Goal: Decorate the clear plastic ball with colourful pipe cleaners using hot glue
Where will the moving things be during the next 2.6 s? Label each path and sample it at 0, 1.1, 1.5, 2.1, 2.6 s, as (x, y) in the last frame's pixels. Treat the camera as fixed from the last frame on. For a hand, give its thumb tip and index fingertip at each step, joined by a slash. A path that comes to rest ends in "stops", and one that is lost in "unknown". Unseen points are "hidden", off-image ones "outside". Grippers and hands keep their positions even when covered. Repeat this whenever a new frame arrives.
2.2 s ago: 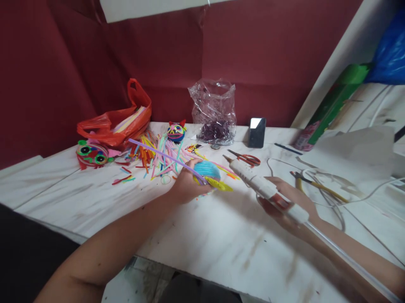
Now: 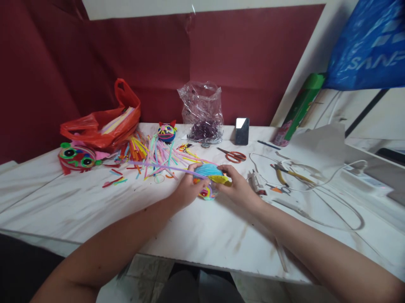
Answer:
long purple pipe cleaner: (177, 169) (184, 162) (185, 167) (186, 164) (182, 167)

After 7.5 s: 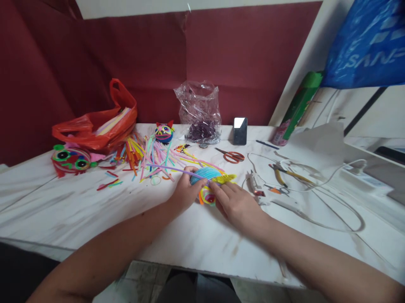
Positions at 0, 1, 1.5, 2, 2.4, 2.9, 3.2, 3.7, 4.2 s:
plastic ball decorated with pipe cleaners, blue back and yellow ears: (207, 183) (210, 182) (210, 181) (210, 181) (207, 180) (204, 180) (203, 181) (203, 181) (199, 178)
long purple pipe cleaner: (177, 169) (175, 160) (173, 193) (171, 194) (181, 217) (175, 219) (174, 219) (171, 218) (165, 209)
left hand: (206, 180)/(198, 172) (205, 170)/(204, 171) (205, 179)/(207, 180) (201, 177)/(204, 175) (206, 181)/(199, 173) (203, 181)/(198, 170) (201, 181)/(197, 170) (200, 178)/(195, 168) (189, 173)/(190, 164)
right hand: (217, 196)/(208, 184) (220, 189)/(212, 180) (219, 190)/(210, 180) (219, 190)/(210, 178) (218, 191)/(208, 181) (217, 194)/(205, 184) (216, 194)/(204, 182) (219, 187)/(215, 191) (234, 162)/(235, 178)

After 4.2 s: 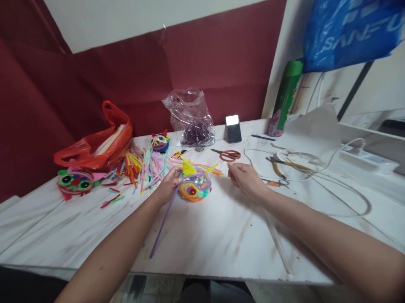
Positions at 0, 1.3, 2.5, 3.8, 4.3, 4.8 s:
plastic ball decorated with pipe cleaners, blue back and yellow ears: (194, 183) (200, 186) (203, 185) (199, 186) stops
long purple pipe cleaner: (165, 219) (173, 226) (178, 234) (176, 229) (168, 227) (166, 231)
left hand: (184, 179)/(184, 171) (198, 189)/(194, 174) (200, 191)/(197, 175) (192, 183)/(192, 171) (182, 184)/(189, 169) (184, 183)/(189, 168)

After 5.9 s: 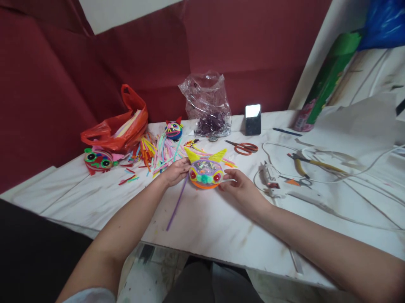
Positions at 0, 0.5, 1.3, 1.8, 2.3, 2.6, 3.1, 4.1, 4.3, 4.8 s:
plastic ball decorated with pipe cleaners, blue back and yellow ears: (206, 173) (208, 171) (208, 172) (208, 171) (205, 171) (204, 171) (205, 172) (214, 173) stops
left hand: (191, 169)/(194, 162) (193, 169)/(194, 162) (194, 169)/(195, 162) (194, 169)/(194, 160) (192, 168)/(192, 158) (191, 168)/(192, 157) (192, 169)/(191, 162) (203, 172)/(201, 164) (204, 173)/(201, 165) (205, 175)/(202, 167)
right hand: (219, 184)/(222, 174) (218, 181)/(222, 175) (220, 180)/(224, 175) (220, 181)/(223, 171) (220, 185)/(222, 173) (221, 183)/(221, 170) (221, 186)/(216, 165) (218, 179)/(221, 170) stops

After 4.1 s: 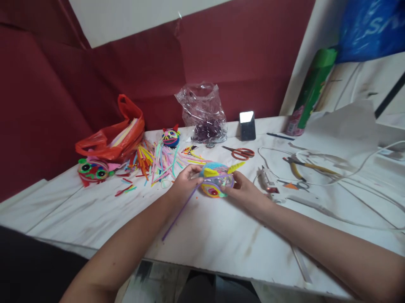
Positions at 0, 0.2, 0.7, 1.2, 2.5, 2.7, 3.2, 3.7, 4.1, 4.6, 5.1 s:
long purple pipe cleaner: (180, 211) (180, 213) (182, 213) (180, 217) (182, 227) (187, 229) (191, 230) (205, 233) (224, 236) (263, 242) (231, 242)
left hand: (204, 180)/(201, 172) (205, 181)/(201, 173) (206, 183)/(202, 175) (205, 188)/(206, 170) (207, 191)/(209, 171) (207, 191)/(208, 171) (207, 190)/(207, 169) (208, 184)/(207, 168) (213, 183)/(205, 170) (213, 177)/(207, 171) (217, 183)/(207, 171)
right hand: (219, 187)/(221, 176) (220, 185)/(221, 176) (220, 185)/(220, 177) (219, 187)/(219, 178) (220, 189)/(215, 179) (220, 190)/(214, 179) (219, 184)/(216, 175) (239, 167)/(240, 179) (216, 204)/(211, 191) (222, 199)/(211, 196) (224, 198)/(215, 197)

